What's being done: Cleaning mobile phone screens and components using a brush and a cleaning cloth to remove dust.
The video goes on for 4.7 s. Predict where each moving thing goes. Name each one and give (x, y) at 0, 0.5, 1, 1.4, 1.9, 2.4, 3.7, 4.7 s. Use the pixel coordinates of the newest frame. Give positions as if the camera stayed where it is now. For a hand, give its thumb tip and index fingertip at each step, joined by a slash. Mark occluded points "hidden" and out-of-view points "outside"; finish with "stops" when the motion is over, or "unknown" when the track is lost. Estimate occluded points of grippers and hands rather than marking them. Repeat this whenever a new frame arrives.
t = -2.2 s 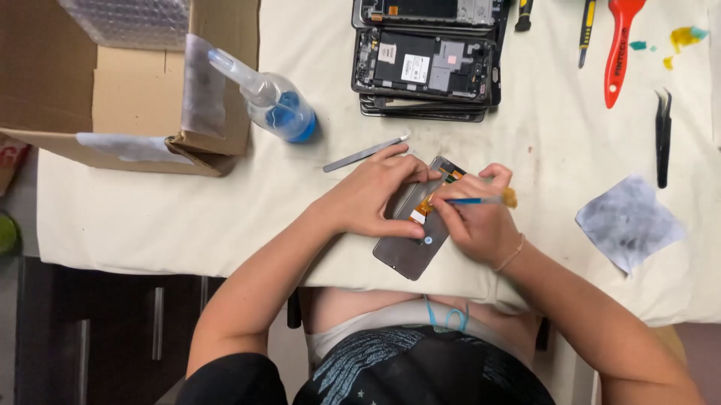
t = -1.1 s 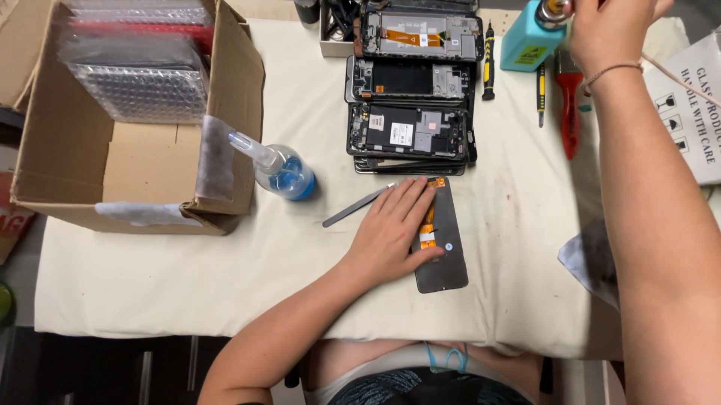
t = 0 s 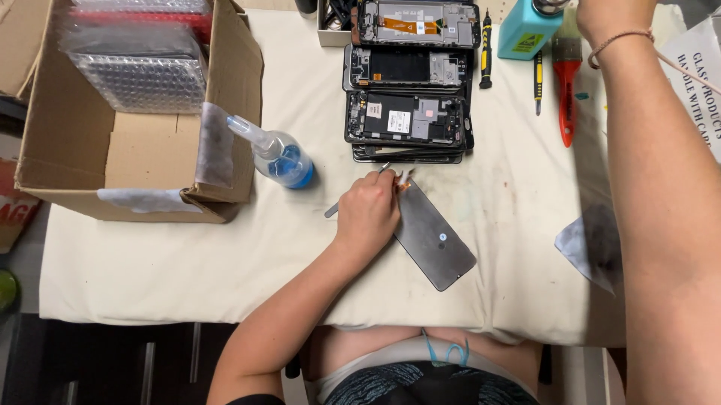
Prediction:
phone screen panel with orange flex cable: (430, 236) (425, 223) (425, 220) (447, 231) (429, 241) (433, 237) (435, 236) (449, 233)
blue-handled double-ended brush: hidden hidden hidden (577, 134) (466, 190) (458, 204) (465, 203) (516, 201)
left hand: (388, 188)/(390, 179) (383, 180)/(383, 176) (373, 203)/(372, 204) (387, 234)/(387, 229) (380, 229)/(390, 220) (403, 244)/(391, 241) (395, 243)/(392, 243) (397, 241)/(396, 240)

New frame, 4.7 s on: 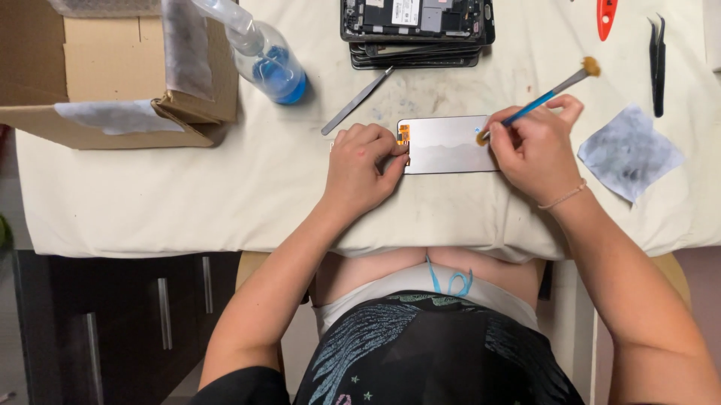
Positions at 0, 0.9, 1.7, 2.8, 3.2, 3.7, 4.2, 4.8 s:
blue-handled double-ended brush: (537, 102) (581, 106) (573, 121) (550, 154) (546, 150) (522, 152) (490, 160) (468, 155)
right hand: (492, 124)/(489, 128) (532, 120)/(521, 142) (535, 144)/(553, 178) (498, 146)/(490, 149) (496, 145)/(487, 147) (471, 144)/(462, 143) (442, 151)/(433, 150) (421, 158)/(420, 161)

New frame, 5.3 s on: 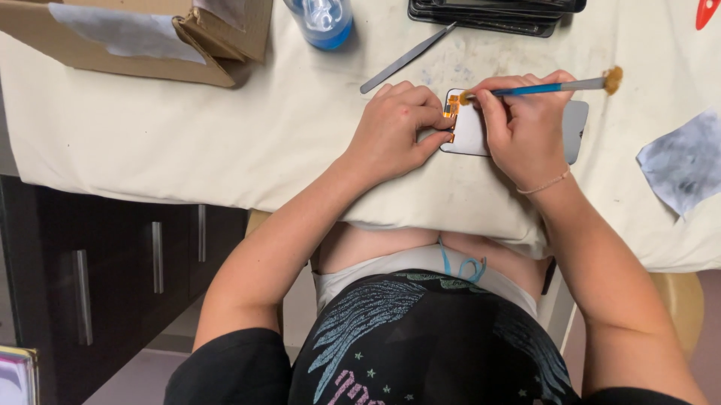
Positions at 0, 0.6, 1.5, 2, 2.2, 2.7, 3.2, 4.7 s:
phone screen panel with orange flex cable: (501, 126) (498, 126) (497, 124) (500, 125) (507, 126) (511, 127) (514, 126) (519, 126)
blue-handled double-ended brush: (539, 89) (547, 89) (571, 81) (569, 84) (578, 83) (597, 92) (620, 87) (663, 83)
right hand: (485, 88)/(468, 103) (490, 98)/(475, 120) (512, 90)/(505, 102) (516, 92)/(508, 100) (523, 88)/(514, 101) (542, 92)/(531, 99) (563, 93)/(548, 101) (604, 93)/(584, 125)

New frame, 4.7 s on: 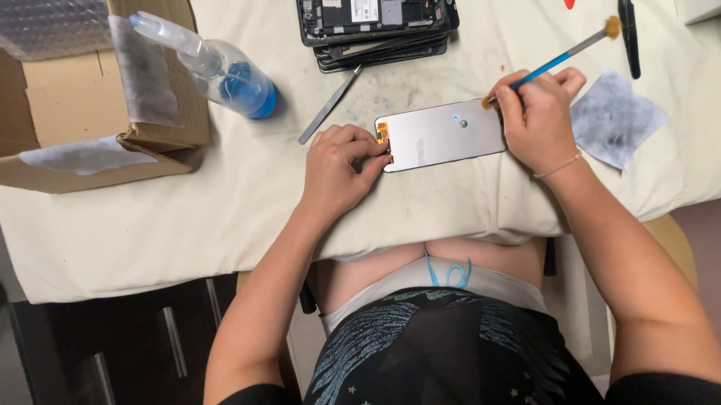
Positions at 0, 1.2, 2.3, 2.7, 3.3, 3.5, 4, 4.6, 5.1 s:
blue-handled double-ended brush: (550, 64) (528, 125) (475, 109) (463, 128) (443, 123) (428, 155) (657, 61) (634, 55) (609, 45)
stained grey-white cleaning cloth: (617, 119) (617, 119) (617, 119) (617, 119) (617, 119) (617, 119) (588, 108) (569, 96) (443, 133)
right hand: (506, 85)/(502, 116) (483, 135)/(482, 145) (428, 124)/(425, 134) (425, 149)/(429, 159) (399, 139)/(398, 150) (388, 163)/(389, 167) (602, 105)/(610, 138) (559, 125)/(556, 95) (419, 168)/(410, 137)

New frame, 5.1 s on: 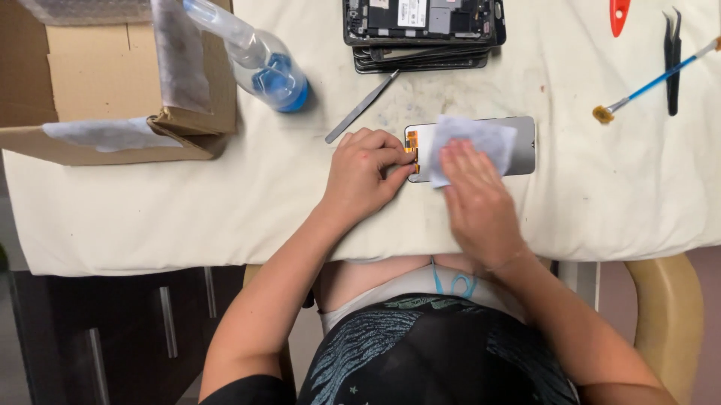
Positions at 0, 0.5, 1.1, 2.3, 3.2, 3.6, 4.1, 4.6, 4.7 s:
phone screen panel with orange flex cable: (470, 150) (460, 150) (463, 149) (469, 146) (489, 147) (469, 149) stops
stained grey-white cleaning cloth: (473, 149) (502, 127) (516, 115) (501, 165) (441, 124) (517, 134) (499, 170) (501, 158) (502, 154)
right hand: (446, 182)/(440, 150) (479, 162)/(478, 127) (494, 155)/(496, 117) (452, 213)/(478, 164) (397, 176)/(411, 126) (490, 178)/(503, 134) (509, 186)/(495, 165) (517, 171)/(497, 151) (518, 166)/(498, 147)

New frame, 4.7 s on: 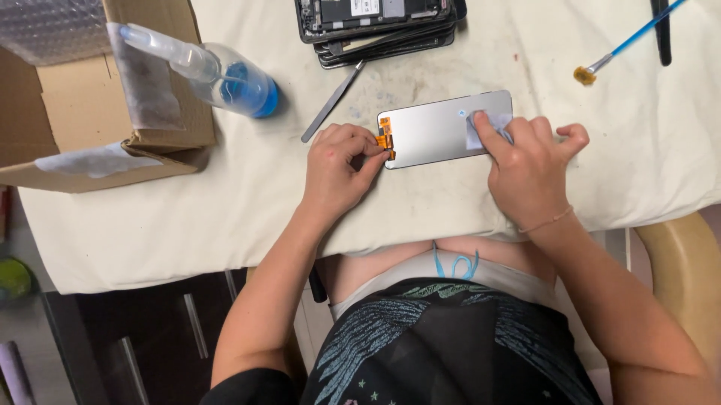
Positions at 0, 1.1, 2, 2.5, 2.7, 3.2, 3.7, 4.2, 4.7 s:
blue-handled double-ended brush: (640, 32) (640, 32) (640, 32) (640, 32) (640, 32) (640, 32) (640, 32) (640, 32) (635, 79)
stained grey-white cleaning cloth: (487, 130) (505, 140) (632, 102) stops
straight dark metal tweezers: (332, 101) (332, 101) (509, 162) (481, 120) (479, 120) (505, 116) (576, 55) outside (604, 13)
curved black tweezers: (661, 26) (661, 26) (661, 26) (661, 26) (661, 26) (661, 26) (661, 26) (661, 26) outside
left hand: (386, 154)/(381, 153) (388, 155)/(378, 163) (466, 201)/(466, 187) (485, 187)/(470, 148) (485, 187)/(470, 148) (481, 191)/(469, 149) stops
right hand: (502, 141)/(479, 124) (527, 160)/(496, 130) (464, 175)/(467, 123) (489, 127)/(480, 115) (489, 125)/(475, 113) (490, 124)/(469, 115) (492, 116)/(471, 105) outside outside

